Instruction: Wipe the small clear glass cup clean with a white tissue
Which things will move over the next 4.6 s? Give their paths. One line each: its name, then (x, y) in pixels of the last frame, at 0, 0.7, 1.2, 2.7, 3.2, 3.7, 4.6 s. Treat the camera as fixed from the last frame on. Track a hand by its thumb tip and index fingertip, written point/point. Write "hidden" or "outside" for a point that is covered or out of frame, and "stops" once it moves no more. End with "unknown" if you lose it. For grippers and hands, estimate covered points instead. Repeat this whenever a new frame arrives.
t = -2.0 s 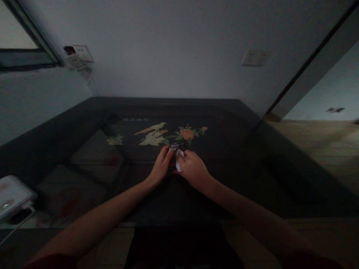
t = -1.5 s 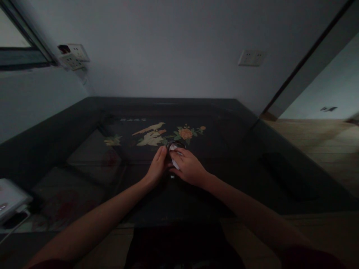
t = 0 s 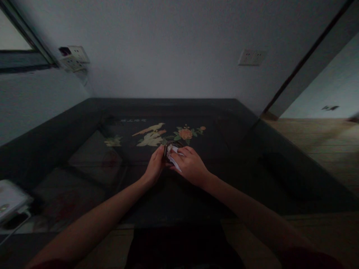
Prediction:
small clear glass cup: (173, 152) (173, 153) (171, 148) (169, 148) (176, 153) (185, 149) (187, 144)
white tissue: (174, 158) (176, 160) (195, 143) (187, 146) (187, 158) (175, 136) (162, 148)
left hand: (166, 146)/(172, 148) (166, 144)/(172, 147) (162, 142)/(172, 141) (159, 140)/(169, 139) (166, 143)/(175, 145) (167, 141)/(171, 140) (165, 144)/(165, 139)
right hand: (171, 166)/(169, 157) (171, 164)/(168, 158) (198, 134)/(195, 133) (192, 140)/(192, 136) (172, 172)/(177, 138) (176, 163)/(187, 137) (180, 155)/(189, 136)

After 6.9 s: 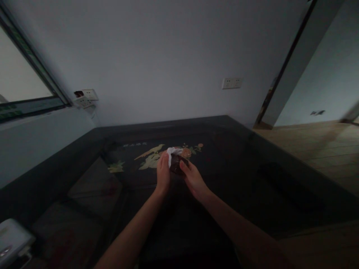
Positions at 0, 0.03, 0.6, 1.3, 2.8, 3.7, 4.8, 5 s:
small clear glass cup: (179, 164) (179, 164) (186, 164) (188, 165) (177, 164) (183, 162) stops
white tissue: (173, 153) (173, 153) (181, 164) (183, 164) (169, 152) (175, 160) (174, 158) (177, 161)
left hand: (168, 153)/(174, 151) (168, 153)/(174, 151) (177, 160)/(184, 155) (181, 164)/(188, 157) (166, 155)/(170, 153) (172, 159)/(177, 151) (171, 158)/(176, 152) (177, 163)/(181, 154)
right hand: (180, 161)/(177, 157) (180, 162)/(177, 158) (181, 162)/(179, 162) (181, 164)/(181, 163) (172, 173)/(178, 154) (176, 167)/(180, 155) (179, 163)/(181, 157) (178, 163)/(182, 157)

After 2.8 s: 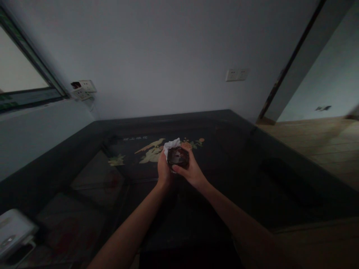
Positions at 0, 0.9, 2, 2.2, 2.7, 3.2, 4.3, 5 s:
small clear glass cup: (178, 158) (185, 156) (184, 157) (186, 158) (180, 159) (183, 158) (180, 159) (183, 159)
white tissue: (171, 146) (176, 154) (175, 152) (179, 155) (175, 146) (174, 151) (173, 148) (176, 154)
left hand: (168, 149)/(171, 147) (173, 153)/(179, 145) (172, 152)/(178, 146) (179, 157)/(183, 148) (168, 149)/(175, 149) (173, 151)/(179, 145) (169, 148)/(174, 149) (173, 152)/(180, 148)
right hand: (173, 167)/(179, 148) (178, 161)/(182, 149) (181, 157)/(183, 151) (180, 157)/(183, 151) (178, 159)/(181, 152) (176, 162)/(181, 151) (175, 164)/(181, 153) (177, 161)/(181, 153)

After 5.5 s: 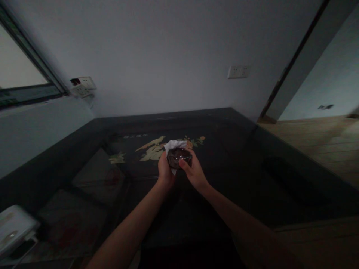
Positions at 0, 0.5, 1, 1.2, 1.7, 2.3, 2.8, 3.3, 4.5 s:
small clear glass cup: (179, 158) (185, 157) (180, 158) (187, 156) (180, 158) (188, 157) (181, 157) (187, 157) (180, 158)
white tissue: (174, 146) (179, 152) (174, 145) (178, 156) (175, 146) (182, 157) (174, 146) (179, 155) (173, 147)
left hand: (168, 148)/(173, 149) (176, 151)/(183, 147) (168, 146)/(175, 146) (174, 150)/(182, 146) (171, 145)/(176, 146) (177, 154)/(185, 149) (171, 145)/(178, 146) (175, 150)/(182, 146) (172, 146)/(177, 146)

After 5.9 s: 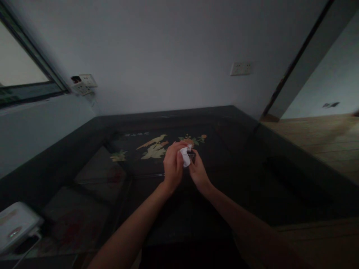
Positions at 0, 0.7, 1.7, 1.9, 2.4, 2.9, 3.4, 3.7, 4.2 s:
small clear glass cup: (191, 156) (186, 157) (185, 157) (191, 156) (183, 156) (191, 157) (182, 158) (190, 156) (183, 157)
white tissue: (185, 156) (176, 150) (176, 150) (185, 158) (176, 144) (185, 157) (174, 145) (182, 156) (174, 147)
left hand: (181, 152)/(189, 149) (172, 145)/(181, 145) (172, 145)/(181, 144) (181, 153)/(190, 151) (175, 143)/(178, 145) (180, 152)/(190, 150) (173, 143)/(178, 144) (176, 150)/(186, 148) (172, 144)/(178, 144)

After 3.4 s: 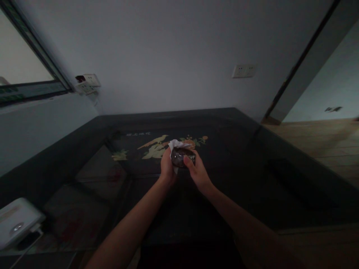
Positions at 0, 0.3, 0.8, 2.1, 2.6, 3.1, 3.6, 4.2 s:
small clear glass cup: (183, 158) (191, 157) (184, 157) (183, 154) (179, 151) (178, 151) (187, 149) (188, 148)
white tissue: (176, 145) (183, 156) (176, 147) (173, 150) (172, 153) (172, 154) (179, 158) (176, 151)
left hand: (175, 143)/(179, 144) (177, 150)/(187, 148) (173, 143)/(179, 144) (176, 146)/(184, 141) (173, 148)/(179, 141) (172, 148)/(177, 140) (176, 149)/(184, 145) (172, 145)/(175, 140)
right hand: (183, 156)/(184, 151) (184, 156)/(185, 151) (184, 155)/(185, 150) (178, 161)/(184, 146) (185, 154)/(194, 142) (180, 158)/(186, 144) (180, 156)/(193, 138) (184, 156)/(190, 138)

